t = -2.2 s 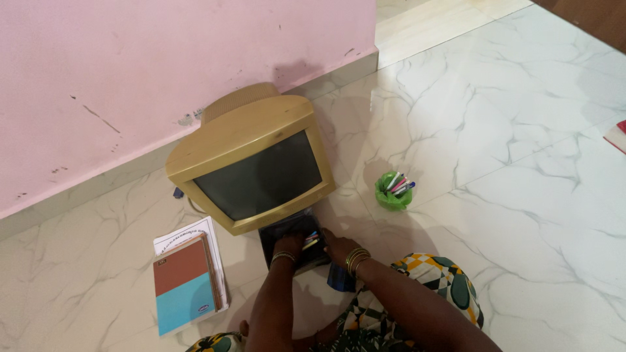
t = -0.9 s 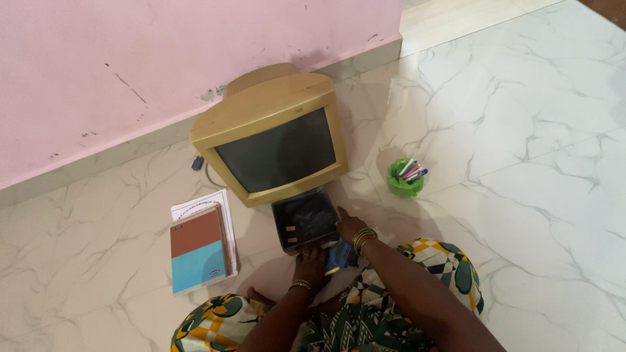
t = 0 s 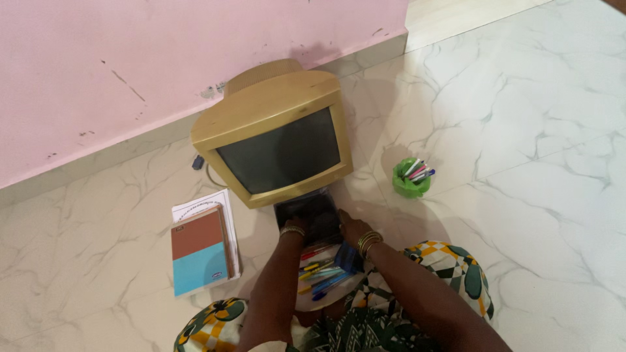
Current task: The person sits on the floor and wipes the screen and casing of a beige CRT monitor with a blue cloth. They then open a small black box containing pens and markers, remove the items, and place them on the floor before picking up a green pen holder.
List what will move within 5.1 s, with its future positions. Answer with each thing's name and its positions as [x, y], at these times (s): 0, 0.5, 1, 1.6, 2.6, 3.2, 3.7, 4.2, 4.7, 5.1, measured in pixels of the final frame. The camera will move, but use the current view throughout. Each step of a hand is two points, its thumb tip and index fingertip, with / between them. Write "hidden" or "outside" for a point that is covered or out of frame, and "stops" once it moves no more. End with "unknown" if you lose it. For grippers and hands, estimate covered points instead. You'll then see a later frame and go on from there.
blue checked cloth: [346, 258] [346, 259] [344, 261] [343, 258] [341, 251] [373, 273] hidden hidden hidden hidden
bunch of yellow, blue and red pens: [321, 276] [321, 276] [321, 276] [321, 276] [321, 276] [321, 276] [314, 266] [315, 263] stops
left hand: [306, 224]/[303, 219] [305, 230]/[310, 220] [303, 226]/[306, 220] [308, 220]/[306, 216] [306, 268]/[307, 262] [324, 293]/[322, 286] [326, 291]/[322, 286] [323, 297]/[319, 291] [327, 281]/[329, 277] [319, 266]/[318, 258]
right hand: [341, 226]/[342, 209] [339, 226]/[338, 211] [338, 227]/[339, 211] [341, 224]/[343, 206] [341, 217]/[346, 200] [351, 250]/[352, 247] [353, 278]/[355, 275] [339, 291]/[342, 290] [337, 282]/[342, 278] [334, 278]/[328, 277]

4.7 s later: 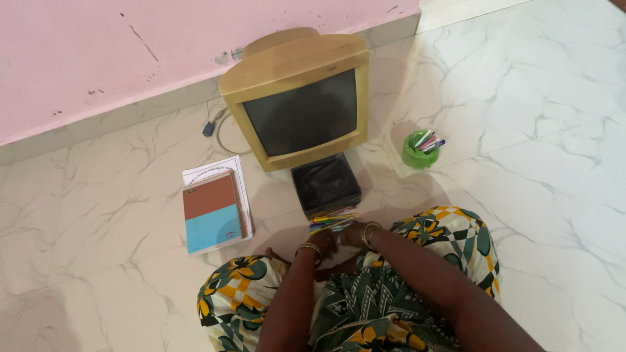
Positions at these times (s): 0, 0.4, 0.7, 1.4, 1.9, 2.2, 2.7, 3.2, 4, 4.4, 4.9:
left hand: [337, 248]/[337, 244] [329, 233]/[327, 226] [329, 230]/[327, 226] [321, 235]/[318, 227] [325, 245]/[322, 241] [309, 231]/[291, 222] [317, 231]/[305, 222] [314, 232]/[306, 226] [313, 235]/[305, 226] [315, 247]/[309, 247] [312, 224]/[311, 220]
right hand: [347, 247]/[351, 245] [346, 242]/[339, 242] [347, 233]/[337, 229] [343, 234]/[344, 234] [346, 238]/[336, 237] [359, 217]/[361, 214] [358, 216]/[359, 212] [348, 228]/[337, 222] [364, 214]/[365, 210] [363, 217]/[365, 215] [366, 205]/[366, 206]

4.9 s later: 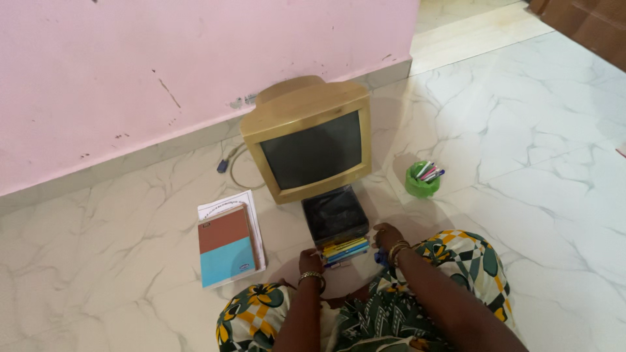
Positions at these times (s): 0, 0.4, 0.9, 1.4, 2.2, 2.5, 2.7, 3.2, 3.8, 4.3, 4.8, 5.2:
blue checked cloth: [381, 258] [365, 270] [292, 250] [301, 246] [299, 247] [302, 246] [303, 247] [303, 252] [302, 249] [300, 255] [295, 247] [295, 248]
bunch of white pens: [430, 172] [430, 172] [430, 172] [430, 172] [430, 172] [429, 168] [421, 166] hidden hidden [446, 165] [353, 244] [340, 266]
pink pen: hidden hidden hidden hidden hidden hidden hidden hidden hidden [440, 160] [348, 240] [334, 260]
left hand: [321, 251]/[319, 247] [358, 259]/[360, 254] [279, 257]/[285, 251] [290, 257]/[290, 250] [285, 258]/[288, 250] [298, 264]/[296, 251] [294, 260]/[294, 252] [290, 263]/[290, 254] [290, 262]/[291, 254] [284, 265]/[286, 257] [282, 258]/[282, 249] [283, 258]/[284, 249]
right hand: [372, 231]/[372, 232] [357, 234]/[350, 229] [429, 172]/[450, 162] [408, 173]/[423, 158] [438, 163]/[447, 155] [413, 175]/[446, 168] [408, 176]/[430, 158] [402, 173]/[409, 161] [420, 166]/[421, 167] [461, 155]/[460, 155] [359, 221]/[358, 220] [344, 247]/[344, 243]

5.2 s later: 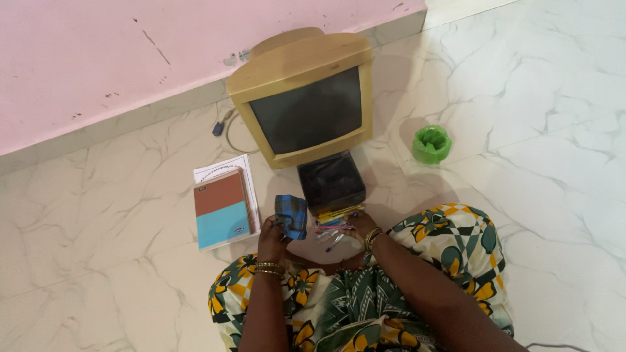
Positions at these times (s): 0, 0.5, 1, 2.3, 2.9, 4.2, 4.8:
blue checked cloth: [291, 216] [293, 217] [294, 217] [295, 218] [296, 216] [299, 214] [307, 228]
pink pen: [334, 228] [337, 234] [330, 241] [314, 252] [330, 233] [342, 227] [342, 227]
left hand: [280, 225]/[281, 217] [282, 227]/[284, 215] [283, 225]/[286, 216] [283, 228]/[285, 216] [284, 226]/[286, 215] [290, 211]/[286, 215] [311, 233]/[309, 234]
right hand: [344, 216]/[344, 211] [352, 227]/[354, 219] [363, 233]/[368, 236] [332, 270]/[334, 256] [348, 234]/[346, 227] [336, 267]/[341, 266] [336, 265]/[324, 261]

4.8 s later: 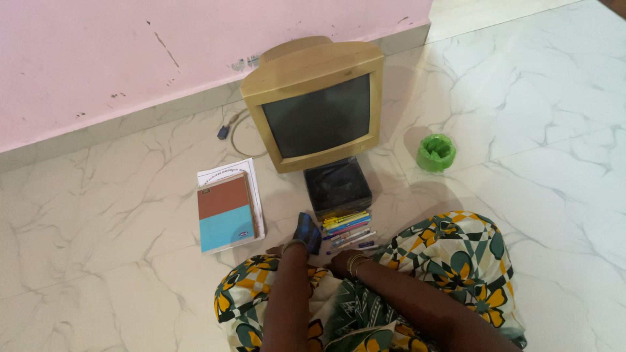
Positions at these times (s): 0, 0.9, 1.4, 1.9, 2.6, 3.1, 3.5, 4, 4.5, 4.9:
blue checked cloth: [308, 233] [308, 225] [307, 224] [300, 223] [298, 224] [295, 226] [283, 216] [310, 214] [337, 225] [345, 232]
green pen holder: [436, 154] [436, 154] [436, 154] [436, 154] [436, 154] [424, 153] [403, 159] stops
left hand: [313, 238]/[310, 239] [320, 246]/[320, 244] [315, 238]/[309, 230] [310, 241]/[305, 233] [307, 237]/[303, 235] [306, 242]/[303, 237] [298, 229]/[288, 225] [299, 220]/[291, 211] [317, 223]/[318, 215] [335, 228]/[335, 223]
right hand: [338, 269]/[325, 266] [332, 267]/[335, 260] [360, 226]/[358, 221] [357, 224]/[352, 217] [405, 170]/[409, 161] [412, 178]/[414, 161] [397, 187]/[396, 171] [392, 186]/[390, 170] [346, 231]/[343, 201] [352, 222]/[345, 213]

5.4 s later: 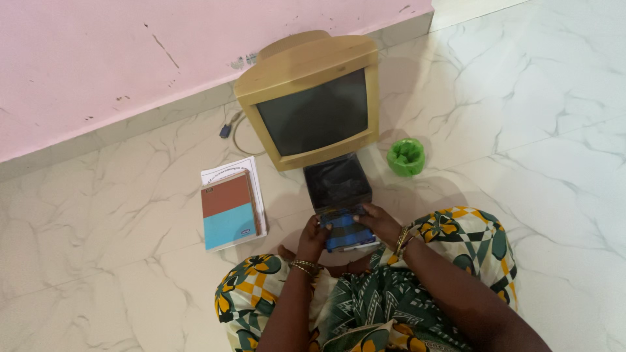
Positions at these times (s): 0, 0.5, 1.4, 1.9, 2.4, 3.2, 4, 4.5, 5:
blue checked cloth: [346, 229] [345, 229] [334, 229] [352, 220] [358, 228] [409, 185] [406, 193] [403, 195] [362, 221]
left hand: [329, 226]/[328, 217] [323, 235]/[323, 231] [320, 222]/[325, 215] [352, 237]/[347, 232] [352, 234]/[354, 233] [333, 241]/[331, 235] [354, 232]/[355, 228] [356, 226]/[354, 225] [338, 231]/[335, 228]
right hand: [354, 218]/[348, 209] [366, 220]/[358, 222] [348, 236]/[340, 220] [355, 222]/[355, 207] [357, 213]/[355, 213] [422, 172]/[418, 167] [411, 183]/[407, 177] [406, 186]/[404, 179] [360, 210]/[362, 200]

